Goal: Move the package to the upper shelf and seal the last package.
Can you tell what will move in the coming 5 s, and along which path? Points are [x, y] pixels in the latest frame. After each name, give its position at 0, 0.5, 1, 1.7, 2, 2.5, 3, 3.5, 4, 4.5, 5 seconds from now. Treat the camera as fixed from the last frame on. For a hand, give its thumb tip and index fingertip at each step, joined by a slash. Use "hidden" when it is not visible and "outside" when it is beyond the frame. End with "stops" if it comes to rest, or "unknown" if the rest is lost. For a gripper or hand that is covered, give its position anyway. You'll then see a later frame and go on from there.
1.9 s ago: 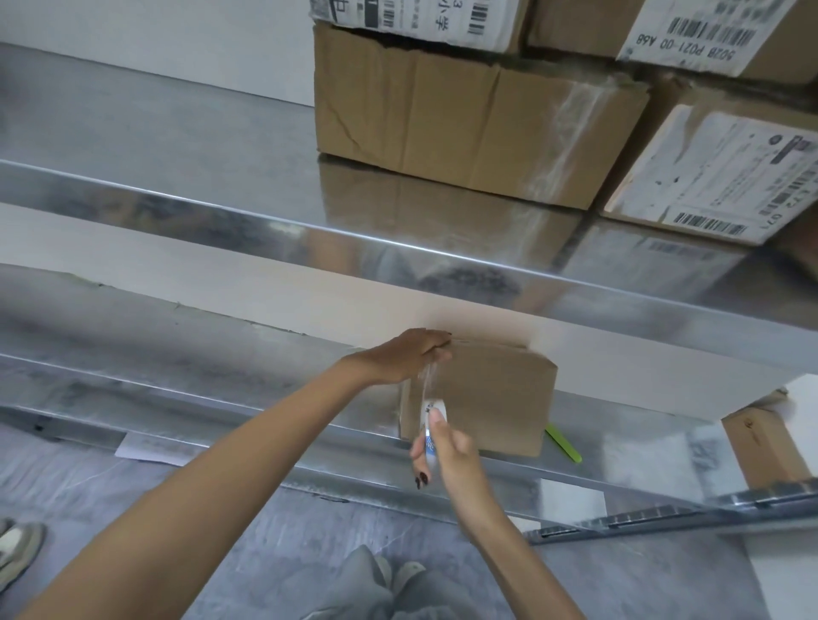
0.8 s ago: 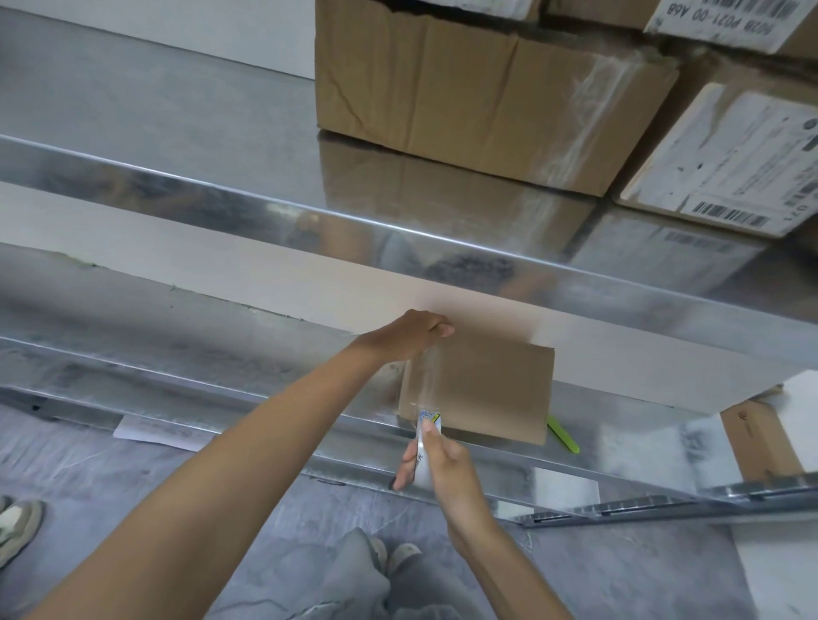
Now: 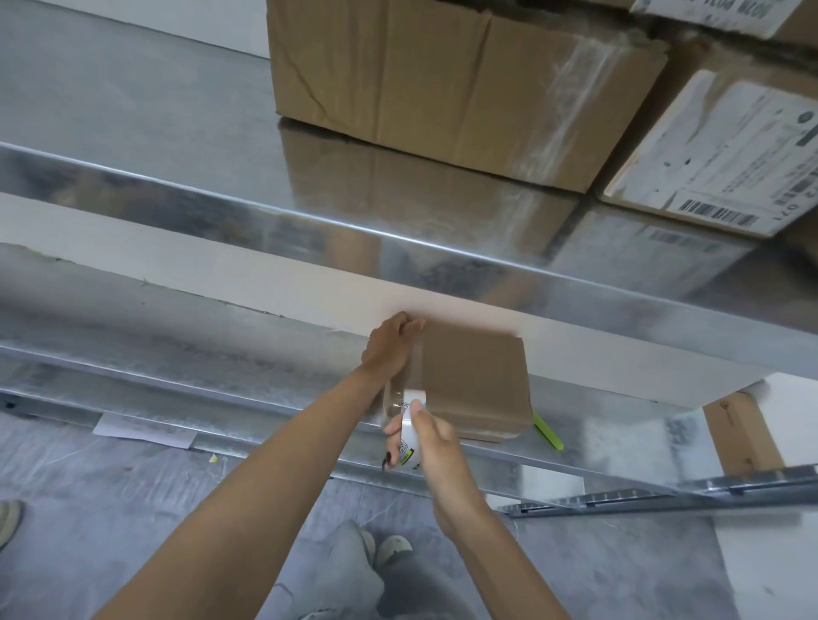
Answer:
small brown cardboard package with white label: [460, 380] [459, 382] [459, 386] [459, 390] [469, 398] [469, 386] [467, 375] [468, 368] [470, 377] stops
roll of clear tape: [412, 432] [408, 465] [415, 461] [411, 464] [426, 438] [421, 467] [410, 446] [406, 446] [416, 452] [417, 455] [418, 443]
left hand: [419, 319]/[415, 337] [419, 322]/[414, 337] [400, 365]/[412, 354] [426, 414]/[419, 340] [442, 373]/[420, 368] [438, 331]/[418, 356] [427, 310]/[415, 332] [418, 302]/[411, 312] [391, 364]/[383, 374] [420, 406]/[417, 410] [421, 399]/[428, 400]
right hand: [417, 403]/[387, 436] [411, 429]/[392, 473] [409, 419]/[395, 452] [406, 444]/[386, 467] [425, 425]/[398, 461] [431, 422]/[404, 473] [415, 401]/[392, 450] [406, 408]/[391, 453] [407, 416]/[396, 447] [408, 422]/[379, 420] [457, 390]/[454, 386]

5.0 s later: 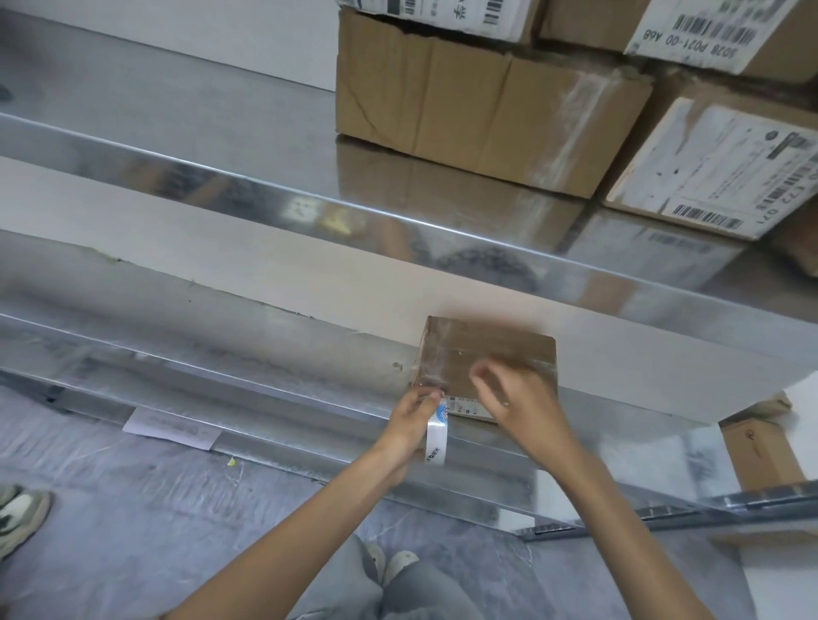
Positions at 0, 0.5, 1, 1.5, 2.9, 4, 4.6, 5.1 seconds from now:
roll of clear tape: [436, 432] [432, 423] [434, 419] [436, 417] [434, 440] [427, 434] [410, 432] [430, 414]
green utility knife: [559, 433] [559, 433] [559, 433] hidden [466, 370] [467, 348] [460, 366] [477, 340]
left hand: [440, 391]/[447, 392] [443, 379]/[445, 381] [453, 389]/[453, 385] [453, 388]/[455, 383] [452, 406]/[450, 401] [448, 404]/[445, 397] [438, 411]/[439, 400] [458, 396]/[462, 388]
right hand: [474, 381]/[472, 378] [470, 390]/[459, 340] [581, 391]/[575, 386] [550, 401]/[558, 407] [456, 368]/[463, 368] [473, 357]/[472, 343] [432, 376]/[438, 348] [497, 374]/[456, 334]

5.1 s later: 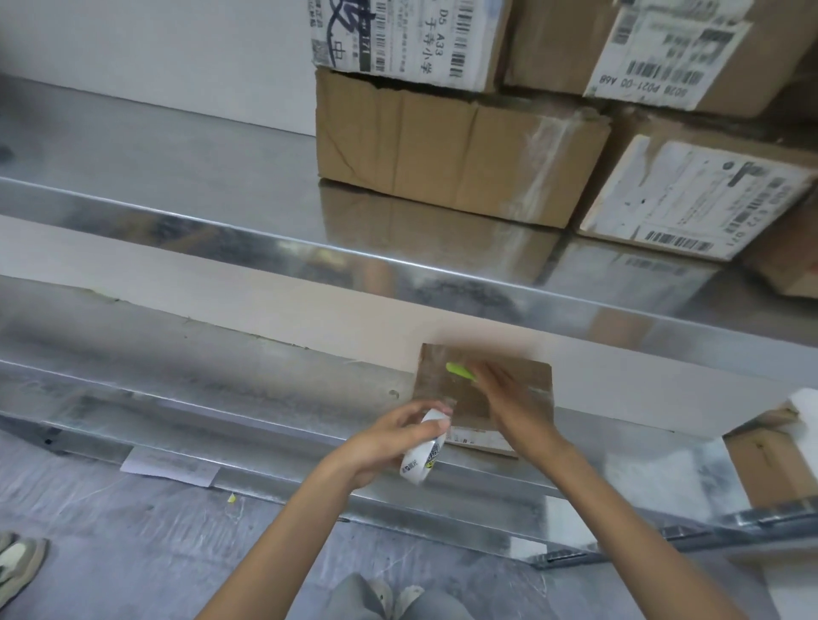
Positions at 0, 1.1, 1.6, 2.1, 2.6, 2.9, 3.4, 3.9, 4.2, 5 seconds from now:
roll of clear tape: [424, 445] [486, 384] [500, 377] [519, 379] [532, 370] [534, 373] [546, 377] [601, 386] [591, 429] [587, 432]
green utility knife: [463, 372] [577, 439] stops
left hand: [451, 425]/[456, 416] [520, 362]/[522, 349] [512, 356]/[513, 359] [522, 387]/[528, 387] [492, 375]/[498, 375] [492, 370]/[490, 393] [463, 358]/[452, 330] [461, 383]/[447, 349] [450, 386]/[448, 349] [442, 399]/[435, 348]
right hand: [491, 400]/[448, 361] [607, 394]/[590, 381] [504, 360]/[487, 381] [509, 394]/[501, 406] [500, 380]/[512, 353] [509, 383]/[505, 363] [531, 371]/[538, 404] [597, 372]/[582, 398] [595, 431]/[580, 418] [453, 404]/[445, 381]

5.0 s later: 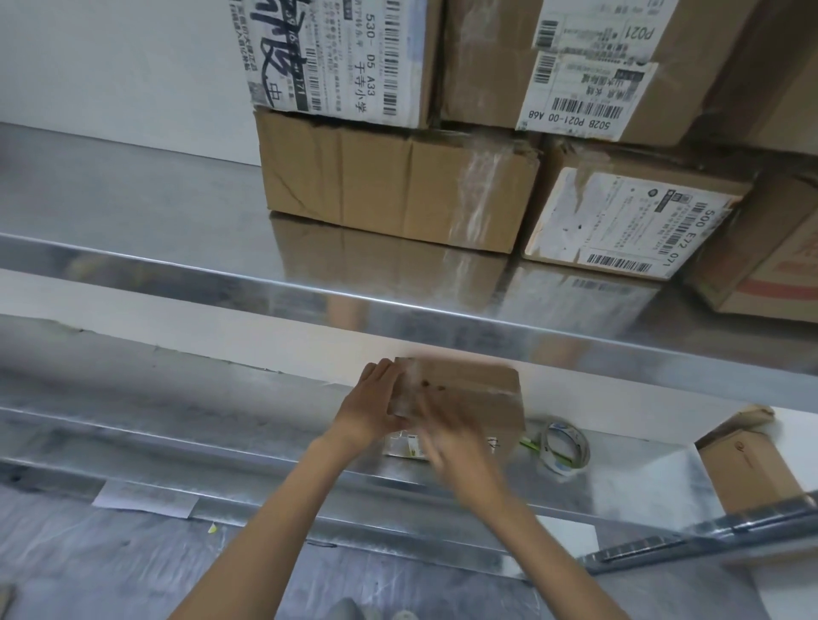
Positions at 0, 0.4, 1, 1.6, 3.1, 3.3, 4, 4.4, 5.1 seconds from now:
small brown cardboard package with white label: [454, 412] [451, 413] [447, 415] [437, 423] [442, 433] [445, 435] [440, 440] [448, 422] [445, 435]
left hand: [414, 421]/[406, 369] [407, 432]/[397, 372] [402, 434]/[397, 377] [403, 454]/[384, 362] [406, 484]/[391, 388] [409, 484]/[391, 385] [409, 493]/[387, 387] [395, 421]/[383, 397] [414, 463]/[389, 380]
right hand: [423, 426]/[416, 402] [414, 464]/[402, 416] [394, 419]/[404, 358] [429, 454]/[446, 365] [388, 466]/[397, 394] [397, 447]/[399, 386] [438, 410]/[434, 372] [497, 430]/[518, 415] [486, 450]/[506, 412]

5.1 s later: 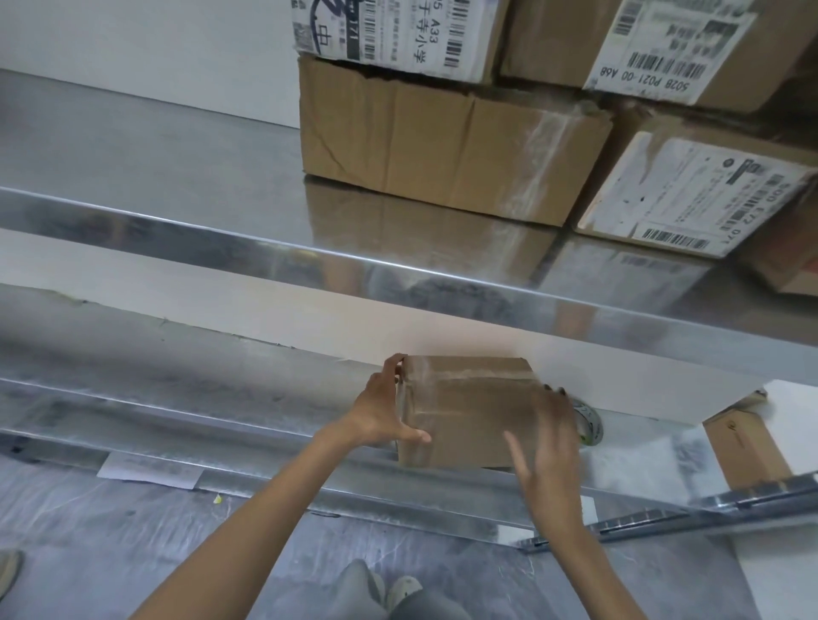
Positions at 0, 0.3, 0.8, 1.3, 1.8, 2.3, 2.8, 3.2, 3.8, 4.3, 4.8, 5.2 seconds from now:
small brown cardboard package with white label: [470, 412] [474, 413] [473, 421] [469, 428] [458, 411] [458, 412] [459, 406] [489, 448] hidden hidden outside outside
left hand: [435, 439]/[407, 356] [434, 440]/[408, 366] [432, 458]/[409, 362] [430, 425]/[392, 354] [406, 449]/[400, 368] [409, 453]/[396, 368] [393, 414]/[393, 380] [382, 443]/[392, 419] unknown
right hand: [510, 427]/[531, 390] [431, 464]/[428, 408] [436, 448]/[436, 351] [411, 472]/[433, 372] [422, 480]/[416, 414] [390, 391]/[407, 348] [521, 436]/[525, 417] [589, 484]/[586, 452] unknown

